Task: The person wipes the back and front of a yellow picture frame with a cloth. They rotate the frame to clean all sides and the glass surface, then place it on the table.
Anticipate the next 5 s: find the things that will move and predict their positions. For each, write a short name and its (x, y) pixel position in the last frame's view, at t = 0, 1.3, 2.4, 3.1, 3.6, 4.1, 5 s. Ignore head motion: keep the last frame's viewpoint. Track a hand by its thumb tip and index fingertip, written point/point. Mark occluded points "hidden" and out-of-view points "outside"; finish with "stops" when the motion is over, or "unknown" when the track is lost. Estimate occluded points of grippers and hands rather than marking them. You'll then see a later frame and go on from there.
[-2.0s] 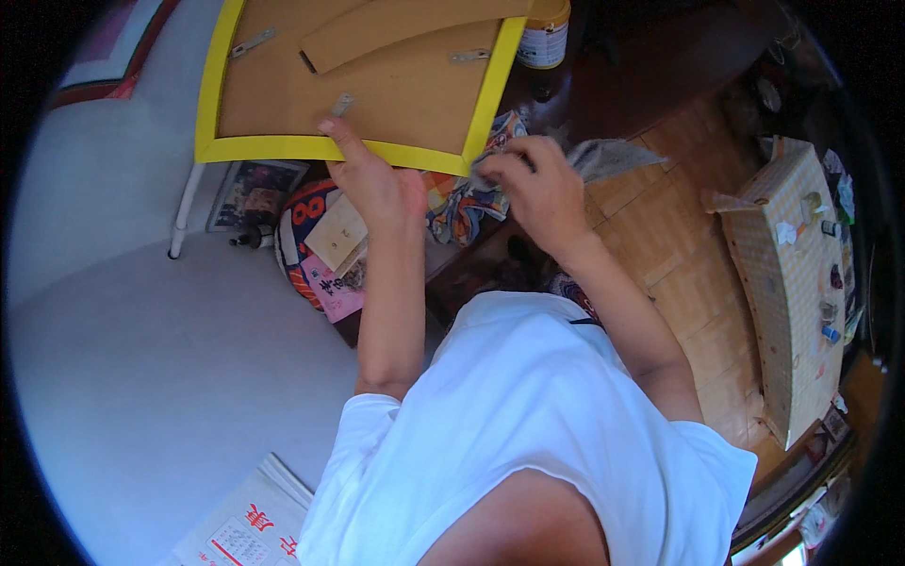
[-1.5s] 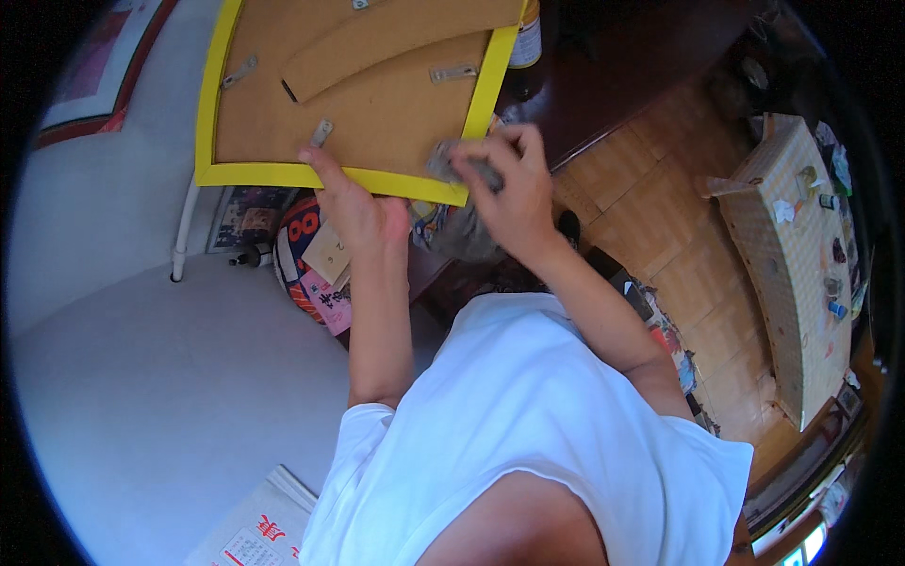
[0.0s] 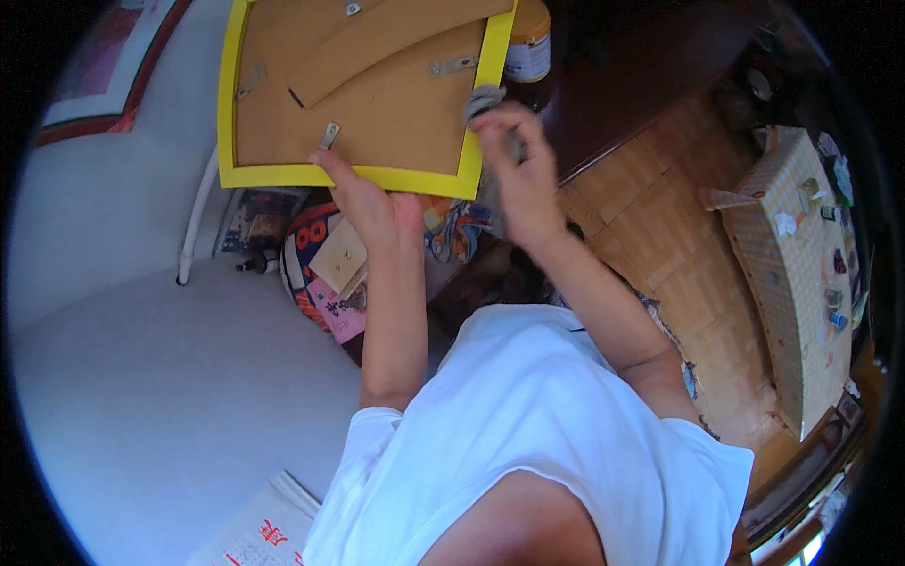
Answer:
yellow picture frame: (365, 82) (392, 149) (433, 231) (442, 222) (471, 196) stops
grey wiping cloth: (489, 134) (520, 87) (508, 247) (500, 239) (508, 228) (505, 226) (505, 216)
left hand: (309, 157)/(330, 131) (325, 199)/(357, 180) (414, 236)/(417, 231) (427, 231)/(438, 212) (450, 203)/(451, 186) (445, 207)/(456, 187) (443, 206)/(454, 186)
right hand: (487, 132)/(487, 126) (571, 24)/(486, 11) (517, 201)/(504, 200) (525, 184)/(513, 189) (537, 185)/(543, 180) (526, 194)/(524, 184) (521, 208)/(522, 191)

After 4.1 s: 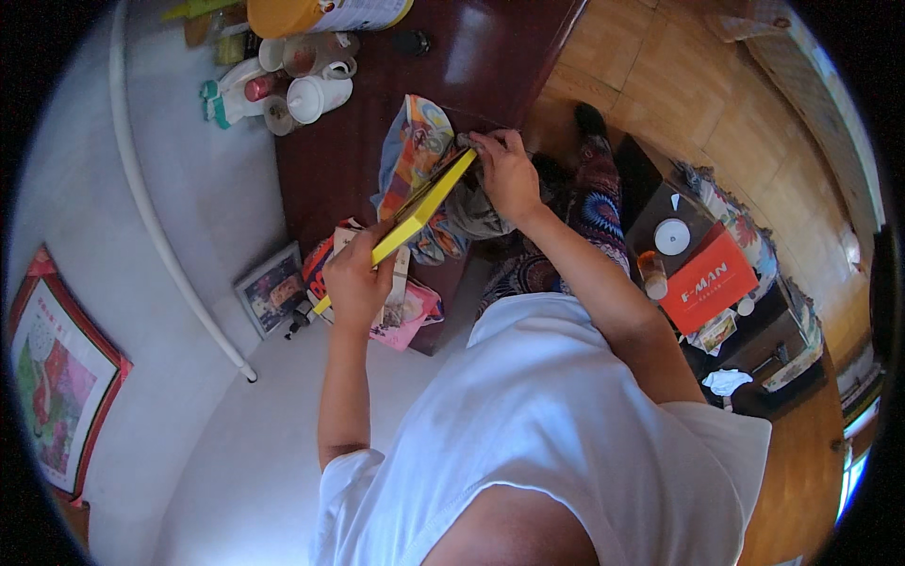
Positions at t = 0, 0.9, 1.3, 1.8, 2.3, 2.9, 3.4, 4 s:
yellow picture frame: (410, 219) (412, 216) (397, 217) (392, 216) (386, 210) (381, 212) (382, 200) (371, 209)
grey wiping cloth: (478, 202) (471, 195) (550, 147) (445, 160) (504, 157) (497, 168) (507, 152) (487, 162)
left hand: (390, 247)/(386, 223) (388, 247)/(383, 223) (369, 263)/(359, 246) (383, 240)/(370, 225) (381, 226)/(365, 213) (379, 222)/(363, 212) (370, 208)/(348, 198) (358, 199)/(340, 190)
right hand: (483, 150)/(475, 137) (484, 175)/(476, 152) (493, 159)/(485, 139) (458, 178)/(444, 156) (449, 183)/(424, 158) (428, 189)/(402, 173) (450, 160)/(439, 142) (406, 166)/(392, 148)

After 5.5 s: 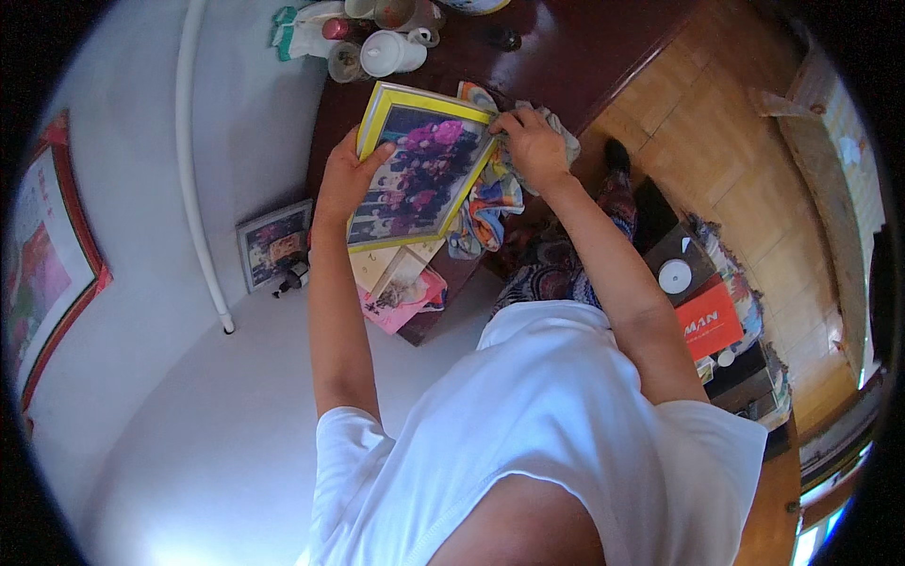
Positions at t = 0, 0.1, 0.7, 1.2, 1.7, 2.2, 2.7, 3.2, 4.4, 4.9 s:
yellow picture frame: (416, 170) (413, 172) (414, 208) (415, 230) (440, 244) (454, 178) (472, 175) (470, 175) (478, 168) (479, 170)
grey wiping cloth: (557, 144) (522, 150) (573, 127) (528, 143) (530, 175) (575, 140) (586, 134) (613, 104) (487, 220) (481, 175)
left hand: (393, 147)/(386, 137) (387, 151)/(382, 142) (346, 195)/(355, 189) (364, 244)/(360, 230) (377, 238)/(387, 213) (417, 146)/(426, 144) (428, 132)/(418, 128) (421, 226)/(415, 229) (477, 238)/(494, 240) (479, 238)/(496, 240)
right hand: (510, 141)/(499, 127) (512, 132)/(507, 113) (592, 74)/(574, 82) (508, 143)/(498, 111) (525, 182)/(490, 159) (540, 117)/(539, 117) (574, 100)/(587, 89) (614, 63)/(622, 54) (515, 239)/(479, 233) (499, 194)/(465, 182)

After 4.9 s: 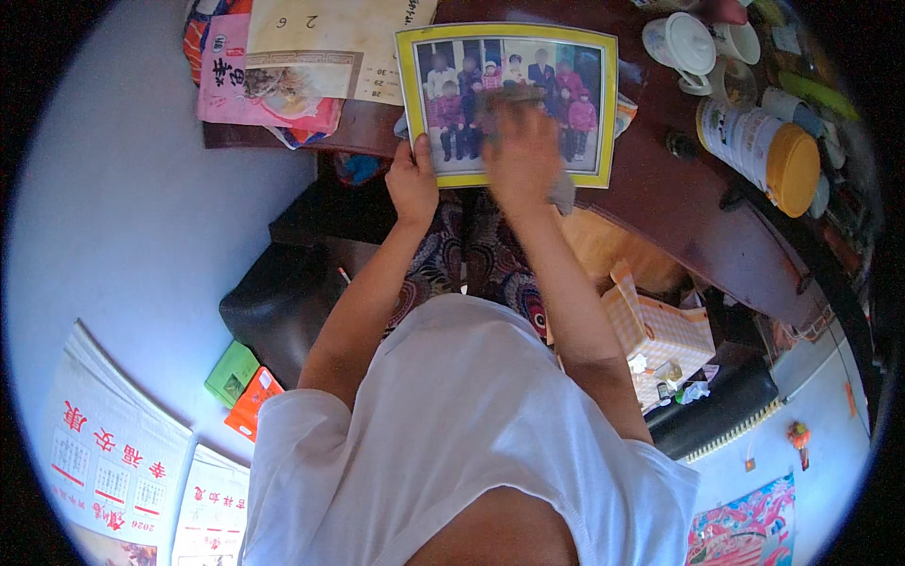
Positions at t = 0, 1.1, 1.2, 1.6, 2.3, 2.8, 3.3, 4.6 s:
grey wiping cloth: (515, 120) (552, 137) (564, 142) (521, 133) (545, 133) (549, 142) (545, 133) (526, 139)
right hand: (497, 145)/(499, 104) (559, 159)/(554, 119) (571, 131)/(581, 95) (435, 111)/(429, 84) (458, 116)/(448, 90) (468, 137)/(460, 105) (461, 115)/(459, 81) (447, 142)/(433, 113)

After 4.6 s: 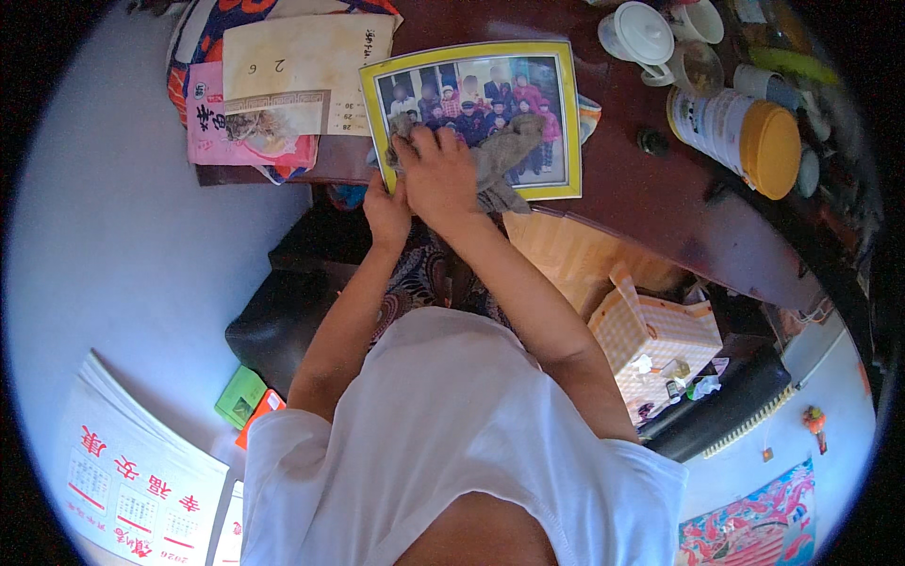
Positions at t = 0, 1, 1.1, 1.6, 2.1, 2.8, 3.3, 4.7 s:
grey wiping cloth: (495, 156) (537, 150) (538, 136) (537, 146) (544, 171) (546, 151) (547, 156) (542, 182)
left hand: (406, 169)/(398, 170) (401, 167)/(392, 170) (401, 165)/(391, 169) (398, 167)/(390, 170) (397, 165)/(392, 171) (405, 167)/(393, 175) (404, 165)/(392, 173) (499, 187)/(507, 195)
right hand: (418, 167)/(403, 140) (543, 162)/(548, 120) (538, 116)/(545, 74) (538, 145)/(551, 107) (542, 190)/(557, 148) (562, 139)/(574, 106) (566, 120)/(581, 93) (561, 182)/(570, 156)

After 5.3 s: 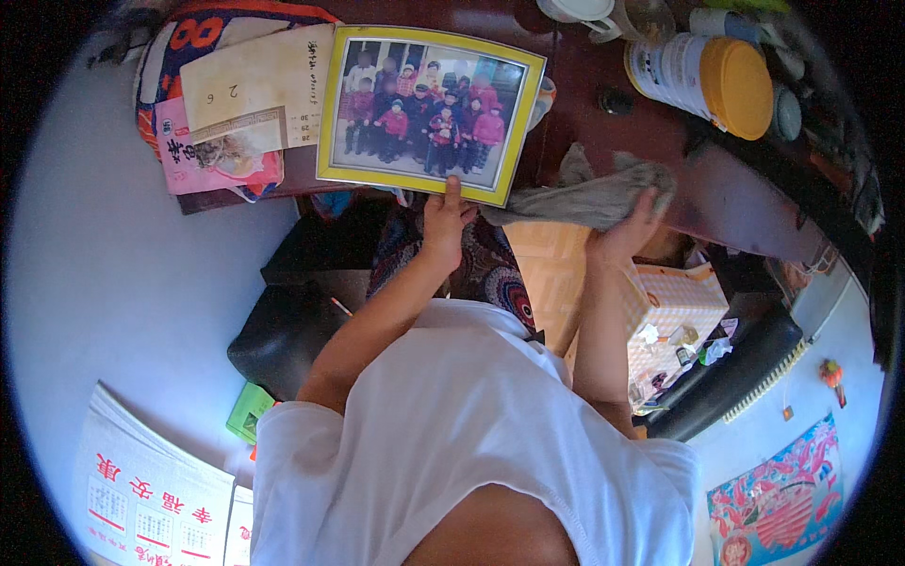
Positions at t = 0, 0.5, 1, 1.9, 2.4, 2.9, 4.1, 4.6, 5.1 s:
grey wiping cloth: (594, 195) (544, 164) (511, 155) (538, 102) (535, 90) (535, 94) (525, 121) (507, 161) (526, 115)
left hand: (451, 178)/(462, 181) (466, 190)/(466, 180) (466, 189)/(468, 182) (463, 186)/(467, 180) stops
right hand: (646, 185)/(653, 170) (505, 173)/(505, 146) (506, 167)/(511, 146) (528, 106)/(544, 87) (527, 94)/(547, 80) (525, 103)/(547, 87) (513, 125)/(534, 120) (498, 164)/(518, 151) (515, 115)/(541, 107)

